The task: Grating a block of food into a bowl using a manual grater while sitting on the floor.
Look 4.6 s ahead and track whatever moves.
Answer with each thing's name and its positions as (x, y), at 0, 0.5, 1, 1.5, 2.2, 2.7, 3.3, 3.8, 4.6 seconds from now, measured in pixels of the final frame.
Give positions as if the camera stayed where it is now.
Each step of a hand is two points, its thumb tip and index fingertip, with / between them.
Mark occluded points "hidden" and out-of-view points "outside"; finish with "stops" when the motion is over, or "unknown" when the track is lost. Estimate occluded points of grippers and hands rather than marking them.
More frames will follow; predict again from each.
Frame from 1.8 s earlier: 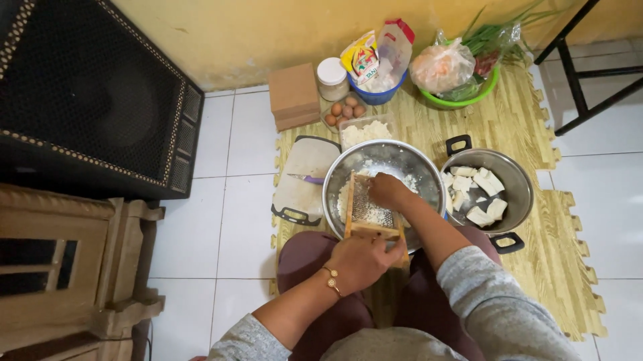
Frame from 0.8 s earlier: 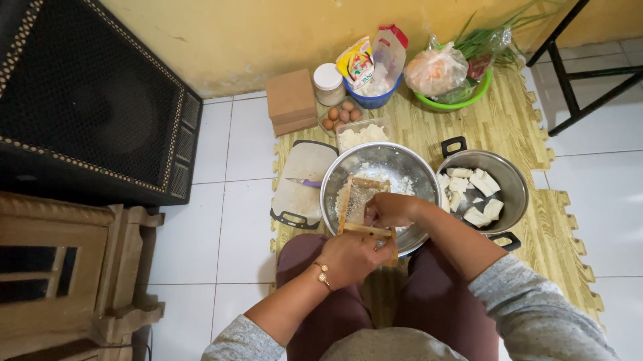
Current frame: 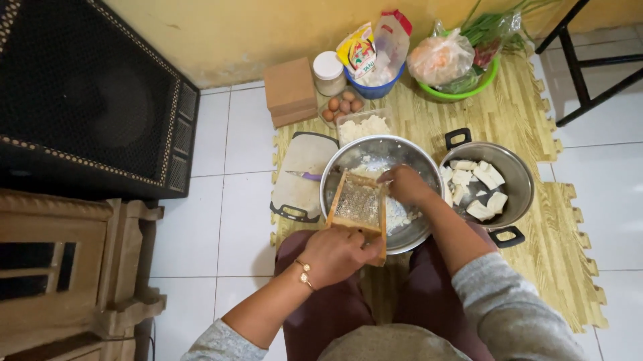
wooden-framed metal grater: (359, 206) (359, 206) (351, 207) (352, 204) (335, 192) (331, 189) (327, 184) (331, 183) (340, 189)
left hand: (361, 246)/(373, 244) (366, 247)/(369, 252) (355, 249)/(359, 248) (346, 246)/(352, 226) (284, 203)/(284, 191) (283, 201)/(281, 188) (277, 202)/(274, 186) (284, 199)/(282, 183) (296, 197)/(293, 187)
right hand: (392, 185)/(381, 182) (379, 188)/(379, 187) (380, 181)/(375, 177) (385, 181)/(390, 183) (395, 166)/(391, 162) (398, 173)/(400, 171) (381, 199)/(382, 198) (378, 208)/(388, 208) (393, 210)/(392, 197)

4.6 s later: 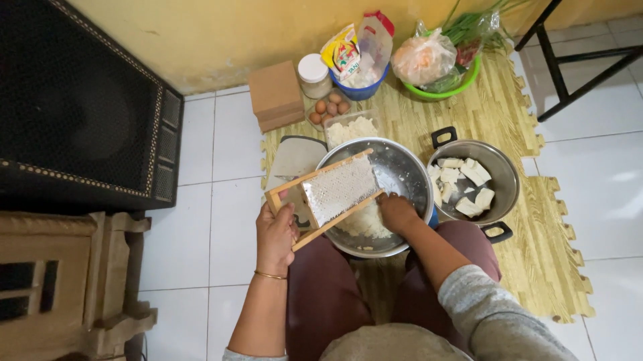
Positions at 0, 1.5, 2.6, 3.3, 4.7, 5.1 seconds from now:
wooden-framed metal grater: (333, 194) (339, 192) (345, 199) (347, 197) (344, 197) (349, 197)
left hand: (289, 204)/(286, 194) (298, 203)/(296, 193) (294, 190)/(299, 188) (294, 189)/(300, 187) (296, 186)/(302, 182) (299, 186)/(305, 181)
right hand: (386, 212)/(385, 199) (391, 194)/(386, 179) (382, 175)/(391, 177) (360, 187)/(365, 185) (372, 172)/(383, 177) (389, 173)/(397, 168)

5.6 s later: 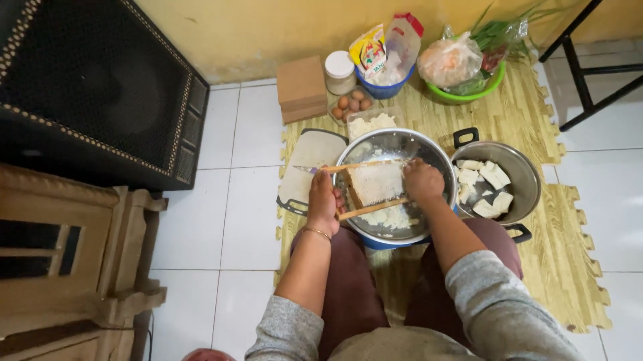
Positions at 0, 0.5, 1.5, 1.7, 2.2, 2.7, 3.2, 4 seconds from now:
right hand: (408, 167)/(415, 172) (402, 163)/(410, 163) (399, 166)/(408, 174) (362, 175)/(372, 177) (371, 174)/(378, 175) (375, 170)/(381, 175) (376, 168)/(382, 172) (398, 169)/(409, 165)

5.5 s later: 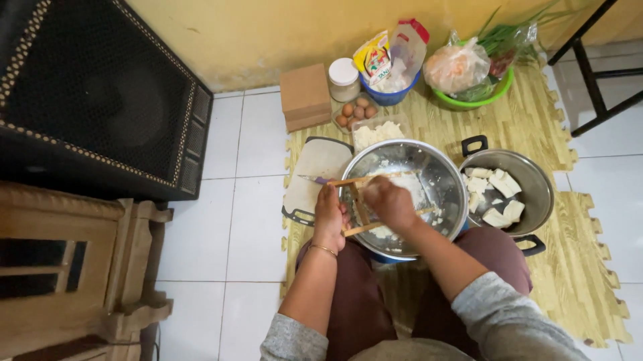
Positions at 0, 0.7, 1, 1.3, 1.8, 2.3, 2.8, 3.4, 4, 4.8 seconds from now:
white chunk of cassava: hidden (411, 171) hidden hidden hidden hidden hidden hidden hidden (409, 186)
right hand: (366, 195)/(376, 197) (406, 170)/(419, 176) (375, 182)/(384, 178) (383, 184)/(397, 191) (375, 186)/(389, 189) (376, 183)/(386, 187) (382, 180)/(391, 185) (371, 189)/(378, 189) (396, 176)/(407, 186) (411, 193)/(417, 181)

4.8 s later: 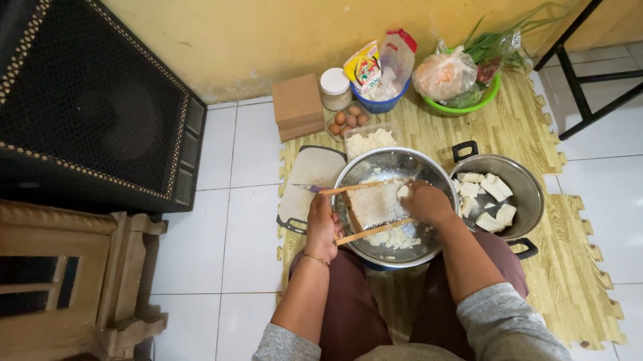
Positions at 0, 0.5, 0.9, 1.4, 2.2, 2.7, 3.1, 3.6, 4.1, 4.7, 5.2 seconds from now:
right hand: (405, 199)/(410, 187) (401, 197)/(405, 189) (378, 197)/(381, 192) (376, 200)/(380, 193) (410, 183)/(417, 184) (411, 183)/(416, 185) (401, 185)/(409, 189) (405, 186)/(413, 192) (403, 184)/(411, 188) (404, 184)/(409, 183) (385, 190)/(391, 189)

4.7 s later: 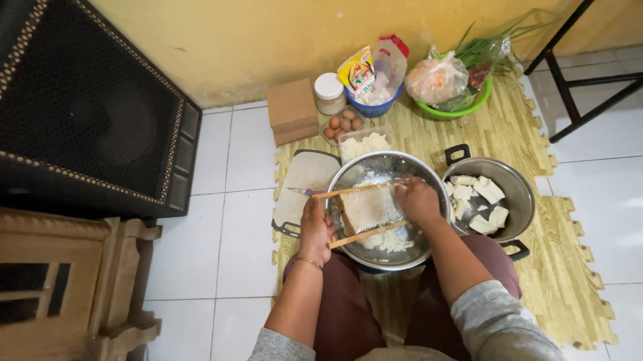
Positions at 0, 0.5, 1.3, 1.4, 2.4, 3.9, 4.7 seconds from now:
right hand: (397, 188)/(402, 187) (378, 194)/(384, 193) (382, 192)/(389, 193) (402, 186)/(408, 180) (400, 185)/(406, 188) (397, 188)/(409, 181) (384, 197)/(393, 186)

